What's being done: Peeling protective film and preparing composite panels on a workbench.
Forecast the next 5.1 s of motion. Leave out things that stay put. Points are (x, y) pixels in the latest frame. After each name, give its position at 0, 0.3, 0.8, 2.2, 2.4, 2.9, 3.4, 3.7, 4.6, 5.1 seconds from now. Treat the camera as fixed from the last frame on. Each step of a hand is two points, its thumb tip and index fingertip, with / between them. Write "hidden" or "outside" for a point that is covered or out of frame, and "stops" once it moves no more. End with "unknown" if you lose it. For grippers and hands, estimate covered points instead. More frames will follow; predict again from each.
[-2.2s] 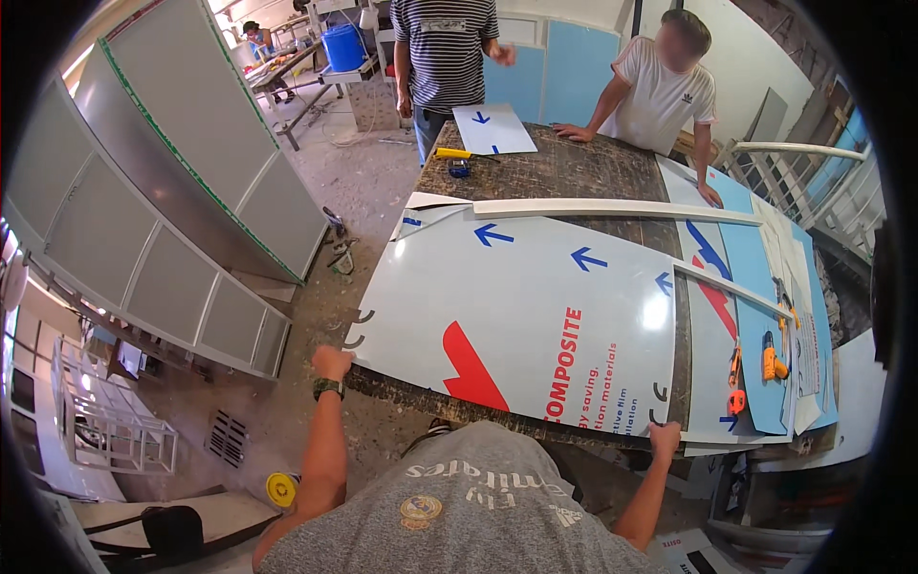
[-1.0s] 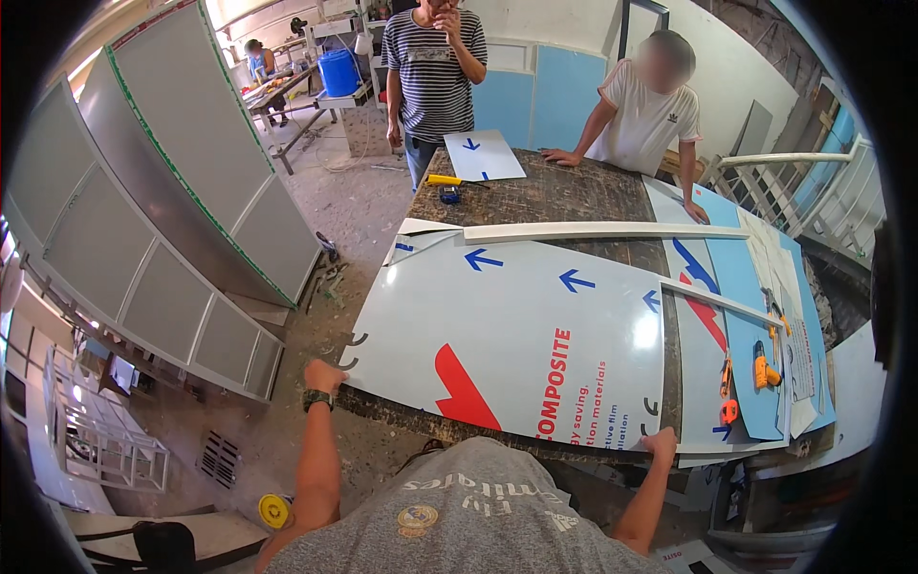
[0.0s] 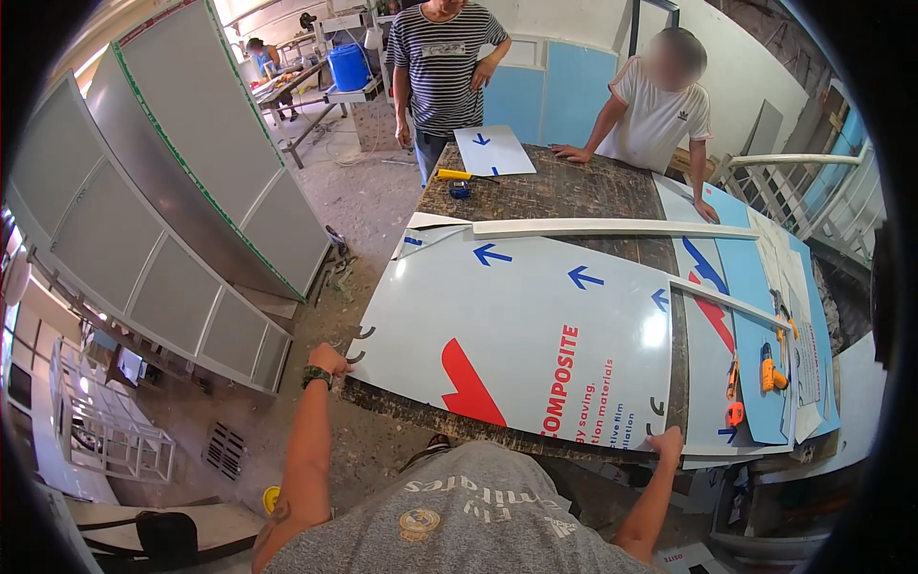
printed protective film with black underside: (514, 334) (514, 334) (520, 333) (518, 332) (518, 332) (518, 332) (518, 332) (518, 332) (518, 332) (445, 248)
left hand: (349, 371)/(337, 374) (349, 369)/(337, 373) (375, 357)/(336, 364) unknown
right hand: (650, 442)/(665, 441) (651, 442)/(665, 441) (648, 419)/(669, 411) (632, 414)/(655, 401) unknown

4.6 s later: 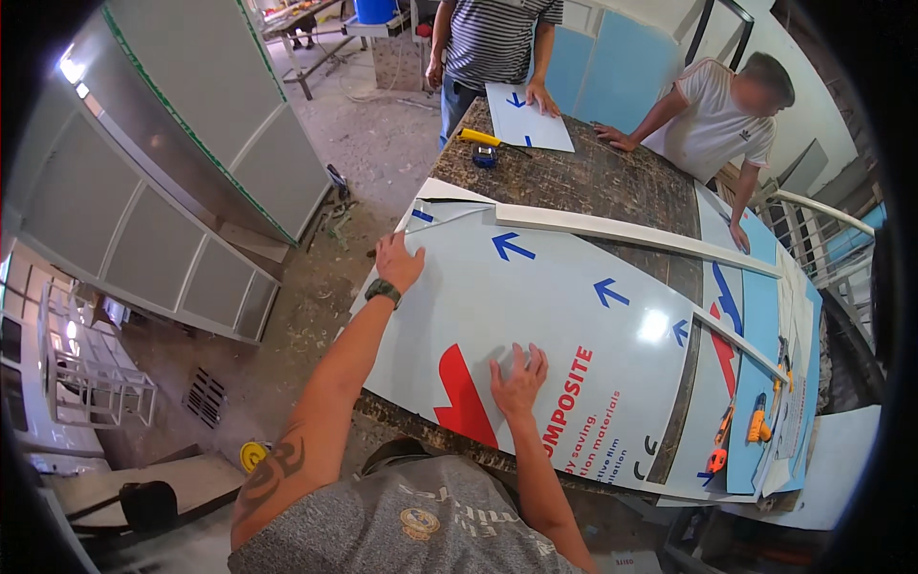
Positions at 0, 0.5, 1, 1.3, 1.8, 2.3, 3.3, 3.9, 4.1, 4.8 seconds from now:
printed protective film with black underside: (524, 337) (458, 221) (458, 221) (457, 215) (453, 203) (455, 203) (447, 204) (538, 336) (538, 336) (558, 358)
left hand: (420, 249)/(403, 233) (430, 208)/(422, 199) (423, 207)/(421, 208) (429, 193)/(426, 194) (430, 178)/(424, 182) (438, 185)/(434, 185) (416, 173)/(405, 178) (423, 207)/(404, 198) (405, 227)/(384, 216) (331, 350)/(315, 351)
right hand: (495, 363)/(516, 345) (484, 349)/(509, 330) stops

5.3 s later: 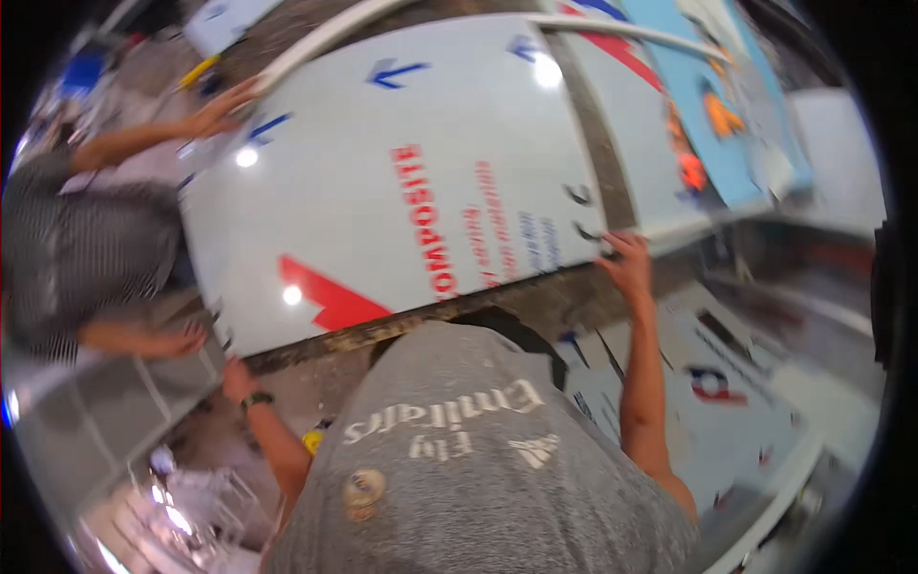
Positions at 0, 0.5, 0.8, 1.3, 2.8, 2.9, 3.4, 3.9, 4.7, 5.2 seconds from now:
large white composite panel: (394, 179) (386, 183) (385, 178) (386, 168) (382, 148) (367, 142) (368, 26) (435, 113) (366, 132) (367, 151)
printed protective film with black underside: (394, 179) (360, 197) (363, 191) (371, 181) (344, 186) (325, 181) (312, 89) hidden hidden hidden
left hand: (240, 348)/(236, 356) (233, 345)/(230, 355) (235, 333)/(234, 346) (235, 324)/(237, 348) (255, 345)/(268, 337) (250, 343)/(263, 334) (218, 276)/(233, 256) (190, 394)/(172, 341) (283, 341)/(270, 324) (301, 328)/(287, 313)
right hand: (598, 266)/(603, 237) (602, 260)/(606, 231) (584, 211)/(602, 201) (573, 149)/(596, 169) (618, 126)/(632, 156) (624, 125)/(633, 153) (695, 123)/(676, 120) (759, 217)/(735, 187) (613, 87)/(638, 87) (540, 108)/(561, 83)

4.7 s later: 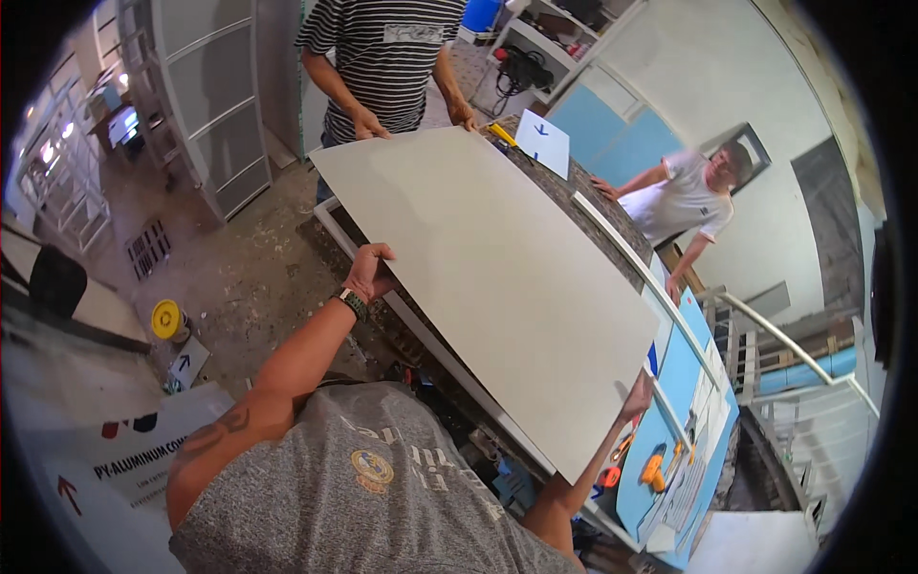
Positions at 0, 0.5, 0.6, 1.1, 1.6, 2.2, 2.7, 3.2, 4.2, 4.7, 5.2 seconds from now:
large white composite panel: (495, 273) (487, 282) (485, 280) (500, 256) (548, 215) (636, 300) (579, 343) (506, 336) (497, 349) (500, 355) (504, 346)
printed protective film with black underside: hidden hidden hidden hidden hidden (637, 297) (584, 340) (516, 335) (516, 217) (514, 226) (506, 229)
left hand: (393, 251)/(408, 236) (415, 264)/(422, 250) (419, 266)/(426, 252) (455, 263)/(461, 253) (554, 192)/(553, 192) (553, 267)/(540, 258) (468, 334)/(457, 339) (427, 350)/(409, 365) (504, 207)/(503, 201) (503, 195)/(504, 190) (535, 229)/(529, 228)
right hand: (652, 377)/(659, 391) (596, 366)/(617, 367) (587, 363)/(611, 359) (531, 350)/(530, 323) (633, 299)/(633, 289) (779, 340)/(782, 344) (725, 349)/(727, 359) (619, 311)/(624, 317) (541, 387)/(561, 388) (537, 392)/(563, 394) (534, 373)/(558, 369)

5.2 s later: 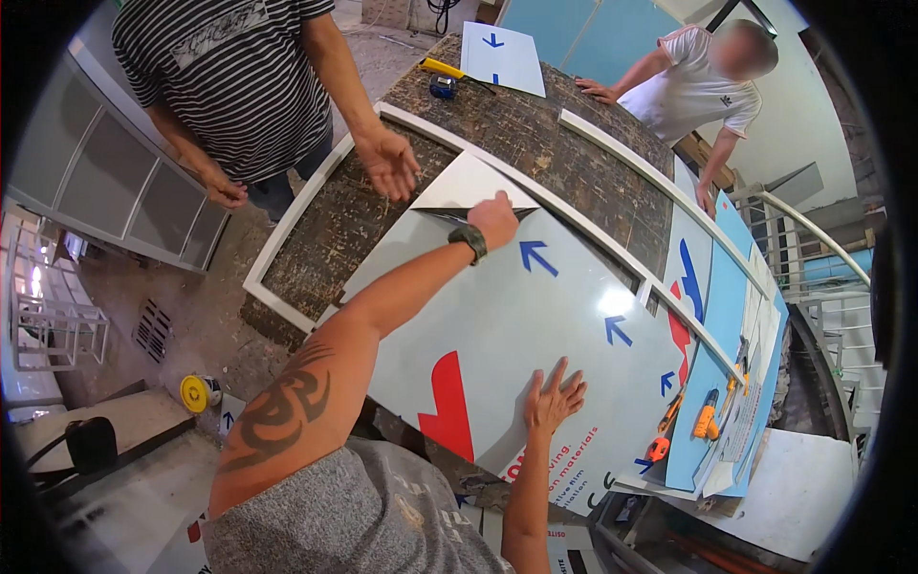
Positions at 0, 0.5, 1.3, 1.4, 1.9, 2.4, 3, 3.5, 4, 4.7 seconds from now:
large white composite panel: (505, 337) (502, 328) (509, 348) (506, 350) (507, 346) (507, 346) (507, 346) (496, 360) (484, 350) (470, 349)
printed protective film with black underside: (466, 215) (473, 220) (466, 276) (465, 281) (426, 262) (419, 257) (443, 280) (462, 289) (472, 271) (485, 261)
left hand: (503, 204)/(495, 203) (519, 232)/(511, 233) (518, 283)/(511, 285) (533, 274)/(527, 273) (525, 226)/(522, 221) (523, 221)/(512, 215) (532, 270)/(532, 250) (357, 334)/(333, 320) (360, 374)/(336, 381) (361, 366)/(336, 374)
right hand: (539, 375)/(566, 362) (535, 370)/(563, 358) (529, 373)/(556, 357) (530, 374)/(557, 359) (540, 366)/(570, 346) (538, 364)/(569, 343) (540, 366)/(569, 346) (530, 356)/(559, 339) (379, 274)/(377, 258) (382, 255)/(385, 251)

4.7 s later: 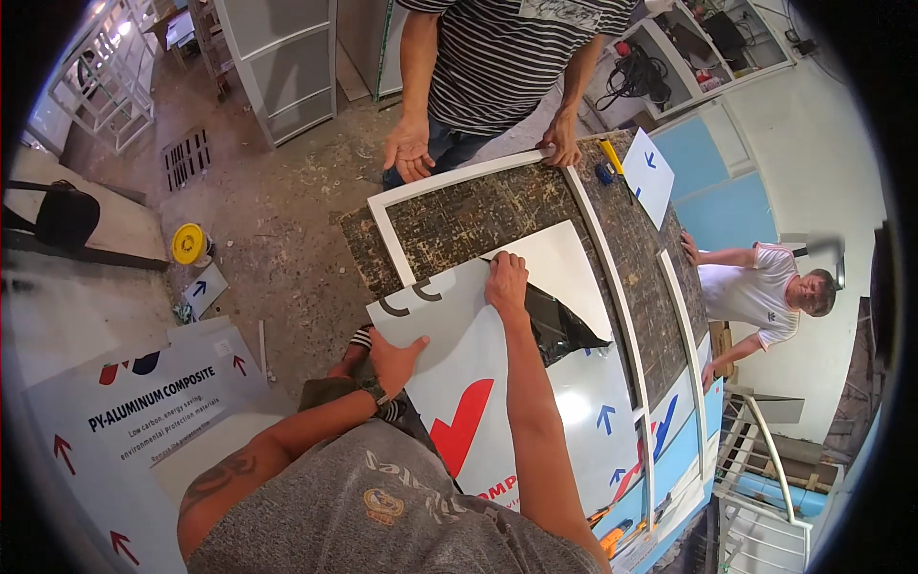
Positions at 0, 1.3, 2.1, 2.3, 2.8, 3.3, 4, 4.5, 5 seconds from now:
large white composite panel: (509, 380) (513, 390) (523, 385) (521, 387) (534, 404) (531, 408) (531, 412) (529, 404) (534, 402)
printed protective film with black underside: (556, 321) (546, 331) (538, 341) (538, 342) (530, 324) (522, 313) (541, 351) (514, 325) (537, 341)
left hand: (420, 340)/(389, 331) (437, 302)/(432, 290) (490, 363)/(479, 357) (484, 370)/(474, 356) (428, 340)/(425, 321) (445, 341)/(426, 321) (503, 419)/(498, 406) (533, 302)/(519, 291) (552, 330)/(539, 326)
right hand: (492, 263)/(495, 262) (497, 308)/(505, 313) (441, 364)/(446, 350) (457, 382)/(467, 370) (514, 486)/(528, 487) (527, 438)/(554, 431) (527, 436)/(554, 427) (525, 436)/(553, 429) (533, 434)/(560, 425)

